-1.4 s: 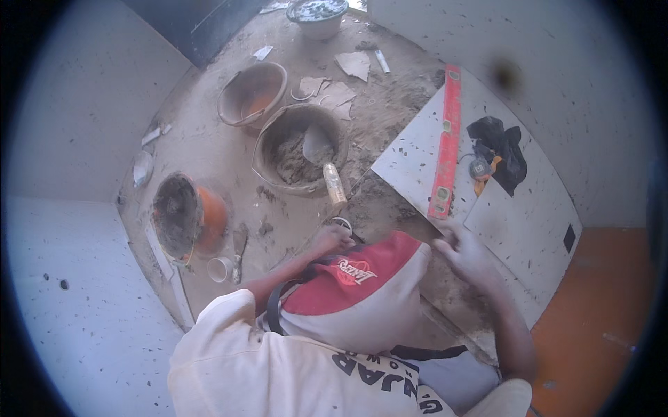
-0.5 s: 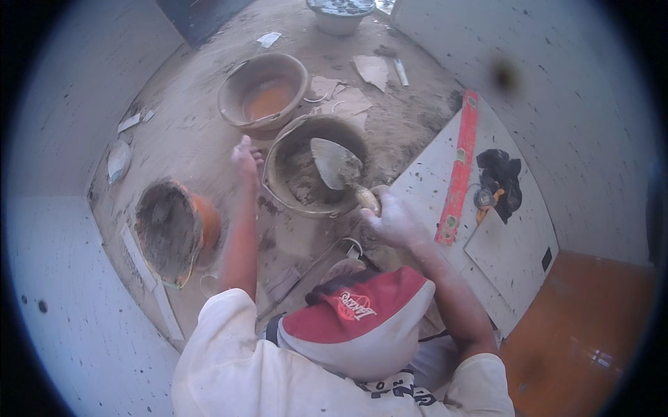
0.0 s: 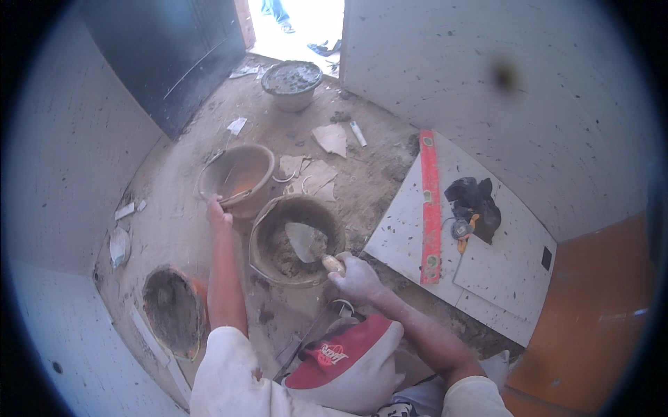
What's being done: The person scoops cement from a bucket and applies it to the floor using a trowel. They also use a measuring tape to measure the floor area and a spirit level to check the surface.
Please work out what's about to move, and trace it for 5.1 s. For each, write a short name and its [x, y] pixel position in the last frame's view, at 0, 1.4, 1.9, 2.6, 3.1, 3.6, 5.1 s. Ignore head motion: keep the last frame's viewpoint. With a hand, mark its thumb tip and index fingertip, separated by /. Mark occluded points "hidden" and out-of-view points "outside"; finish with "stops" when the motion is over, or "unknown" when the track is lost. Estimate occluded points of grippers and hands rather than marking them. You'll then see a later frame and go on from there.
wooden-handled trowel: [315, 250] [322, 263] stops
orange-bottomed water bucket: [237, 179] [500, 357] [498, 370] [495, 365] [492, 364] [489, 361] [475, 352]
left hand: [219, 196]/[216, 197] [456, 321]/[466, 306] [454, 342]/[463, 338] [451, 339]/[460, 335] [448, 340]/[457, 336] [445, 337]/[454, 333] [432, 330]/[443, 324]
right hand: [333, 274]/[341, 261] [438, 317]/[436, 317] [489, 343]/[486, 346] [476, 348]/[468, 342] [473, 342]/[470, 346] [520, 348]/[519, 345] [442, 339]/[441, 332]

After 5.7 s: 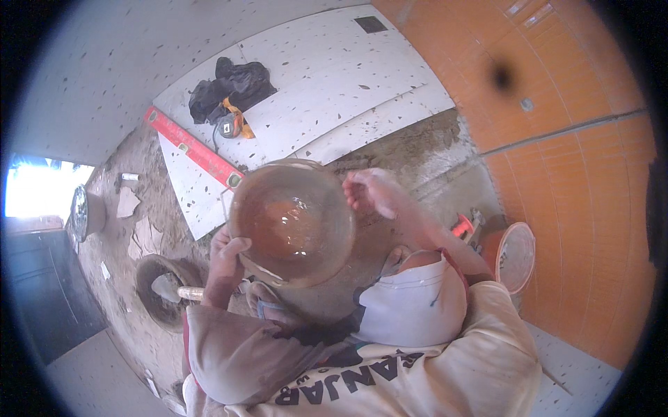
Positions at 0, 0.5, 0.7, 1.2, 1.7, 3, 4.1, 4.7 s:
wooden-handled trowel: [175, 290] [175, 290] [175, 290] [175, 290] [167, 294] [461, 152] [467, 135] [465, 131]
orange-bottomed water bucket: [292, 223] [167, 207] [133, 204] [121, 226] [127, 234] stops
left hand: [247, 243]/[251, 225] [139, 248]/[138, 239] [116, 238]/[116, 232] [112, 247]/[109, 243] [121, 267]/[126, 268] [157, 260]/[148, 259] [208, 261]/[196, 253] [209, 269]/[197, 262]
right hand: [348, 177]/[345, 187] [376, 163]/[375, 163] [389, 165]/[389, 164] [262, 226]/[262, 208] [193, 307]/[197, 291] [463, 174]/[468, 172] [467, 156]/[475, 156] [472, 139]/[470, 147]

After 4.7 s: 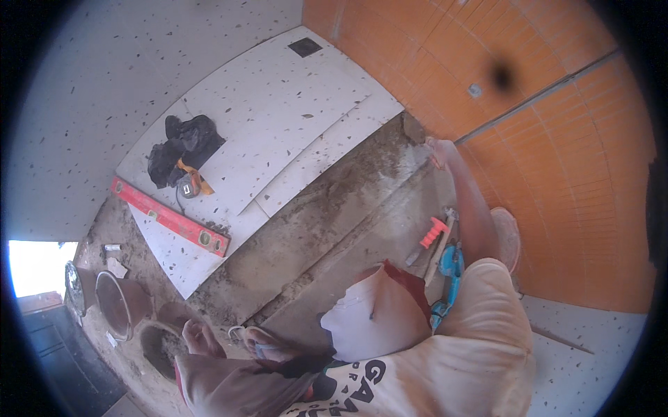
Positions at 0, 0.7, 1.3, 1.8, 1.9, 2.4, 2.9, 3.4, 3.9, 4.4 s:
wooden-handled trowel: [417, 133] [379, 178] [361, 199] [394, 175] [374, 194] [416, 153] [363, 196] [348, 211] [335, 228] [346, 191]
left hand: [202, 326]/[190, 321] [203, 310]/[187, 302] [185, 313]/[169, 308] [174, 319]/[158, 317] [171, 323]/[156, 321] [165, 324]/[151, 322] [160, 331]/[146, 329] [157, 345]/[144, 346] [157, 349]/[146, 353] [164, 369]/[155, 377]
right hand: [427, 139]/[427, 148] [393, 194]/[400, 197] [379, 217]/[385, 214] [402, 196]/[403, 202] [389, 210]/[392, 214] [422, 171]/[423, 178] [377, 220]/[380, 224] [369, 230]/[378, 227] [358, 244]/[363, 237] [388, 193]/[377, 178]

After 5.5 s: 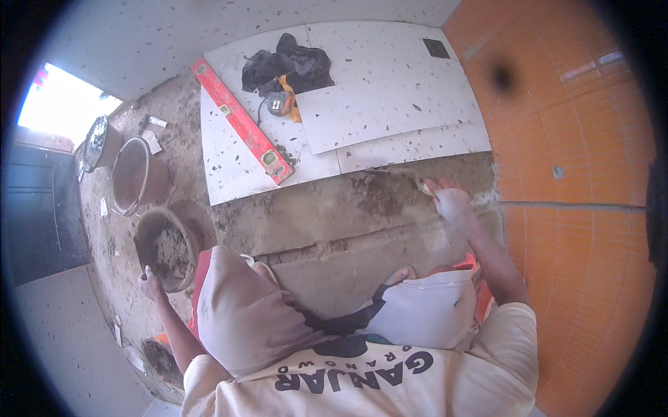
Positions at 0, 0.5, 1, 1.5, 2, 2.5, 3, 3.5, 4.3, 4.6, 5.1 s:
wooden-handled trowel: [405, 179] [408, 183] [380, 184] [393, 179] [394, 188] [398, 202] [390, 197] [236, 199] [183, 232] [180, 239] [176, 249]
gray mortar bucket: [167, 248] [164, 248] [169, 246] [165, 251] [168, 247] [169, 248] [168, 243] [164, 235] [166, 234] [165, 236] [150, 240]
left hand: [146, 266]/[143, 275] [146, 271]/[143, 276] [150, 276]/[155, 278] [149, 276]/[153, 280] [152, 278]/[157, 277] [151, 279]/[157, 277] [150, 273]/[154, 266] [145, 262]/[151, 258] [148, 258]/[154, 255] [144, 262]/[151, 259] [134, 250]/[129, 251]
right hand: [437, 199]/[429, 183] [438, 200]/[429, 184] [411, 198]/[399, 183] [429, 200]/[419, 182] [431, 208]/[422, 188] [424, 221]/[419, 199] [417, 215]/[414, 196] [270, 202]/[263, 180] [196, 240]/[208, 230] [190, 227]/[200, 218] [290, 118]/[290, 93]

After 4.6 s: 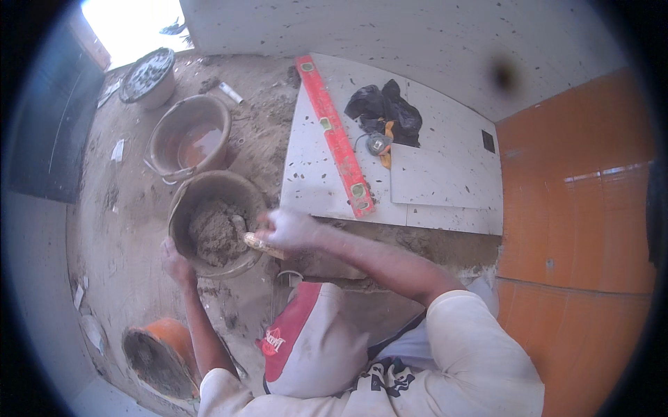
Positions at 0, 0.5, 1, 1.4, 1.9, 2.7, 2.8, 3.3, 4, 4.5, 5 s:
wooden-handled trowel: [247, 236] [238, 247] stops
orange and silver tape measure: [378, 144] [379, 147] [387, 149] [452, 163] [483, 193] [518, 283] [528, 287] [551, 215] [539, 140] [542, 127] [542, 126]
left hand: [169, 238]/[175, 237] [166, 222]/[156, 219] [388, 149]/[374, 124] [445, 152]/[435, 147] [471, 182]/[465, 181] [370, 56]/[373, 57] [333, 26]/[338, 26] [323, 48]/[322, 45] [327, 67]/[325, 68] stops
right hand: [264, 228]/[269, 220] [377, 160]/[386, 138] [383, 177]/[381, 126] [434, 180]/[428, 141] [466, 206]/[462, 166] [493, 302]/[492, 307] [500, 309]/[497, 314] [552, 240]/[548, 247] [546, 131]/[543, 139] [549, 115]/[547, 124] [549, 115]/[547, 123]

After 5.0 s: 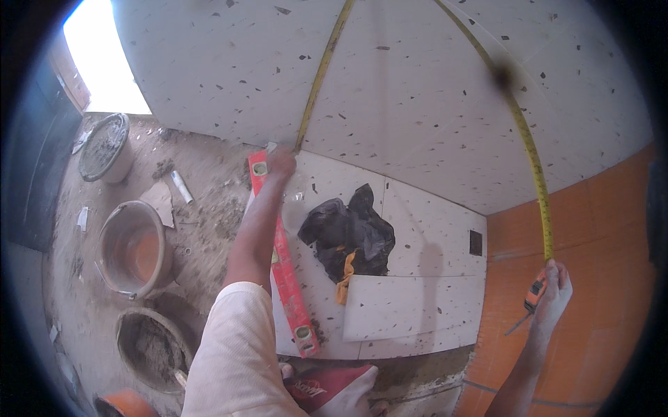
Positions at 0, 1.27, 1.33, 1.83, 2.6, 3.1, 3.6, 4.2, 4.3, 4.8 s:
orange and silver tape measure: [536, 291] [504, 335] [490, 335] [358, 307] [252, 320] [252, 320] [252, 320] [252, 320] [252, 320] hidden
small dark tool: hidden hidden hidden hidden hidden hidden hidden outside outside [496, 367]
left hand: [290, 157]/[289, 154] [273, 213]/[275, 209] [273, 229]/[274, 224] [271, 374]/[264, 359] [256, 344]/[257, 332] [457, 348]/[464, 342] [426, 374]/[433, 365] [445, 412]/[448, 402] outside/[462, 406] [502, 365]/[493, 364]
right hand: [552, 263]/[546, 271] [512, 287]/[511, 282] [494, 289]/[492, 283] [345, 287]/[351, 284] [426, 323]/[430, 309] outside outside outside outside/[453, 413] [482, 370]/[505, 349]

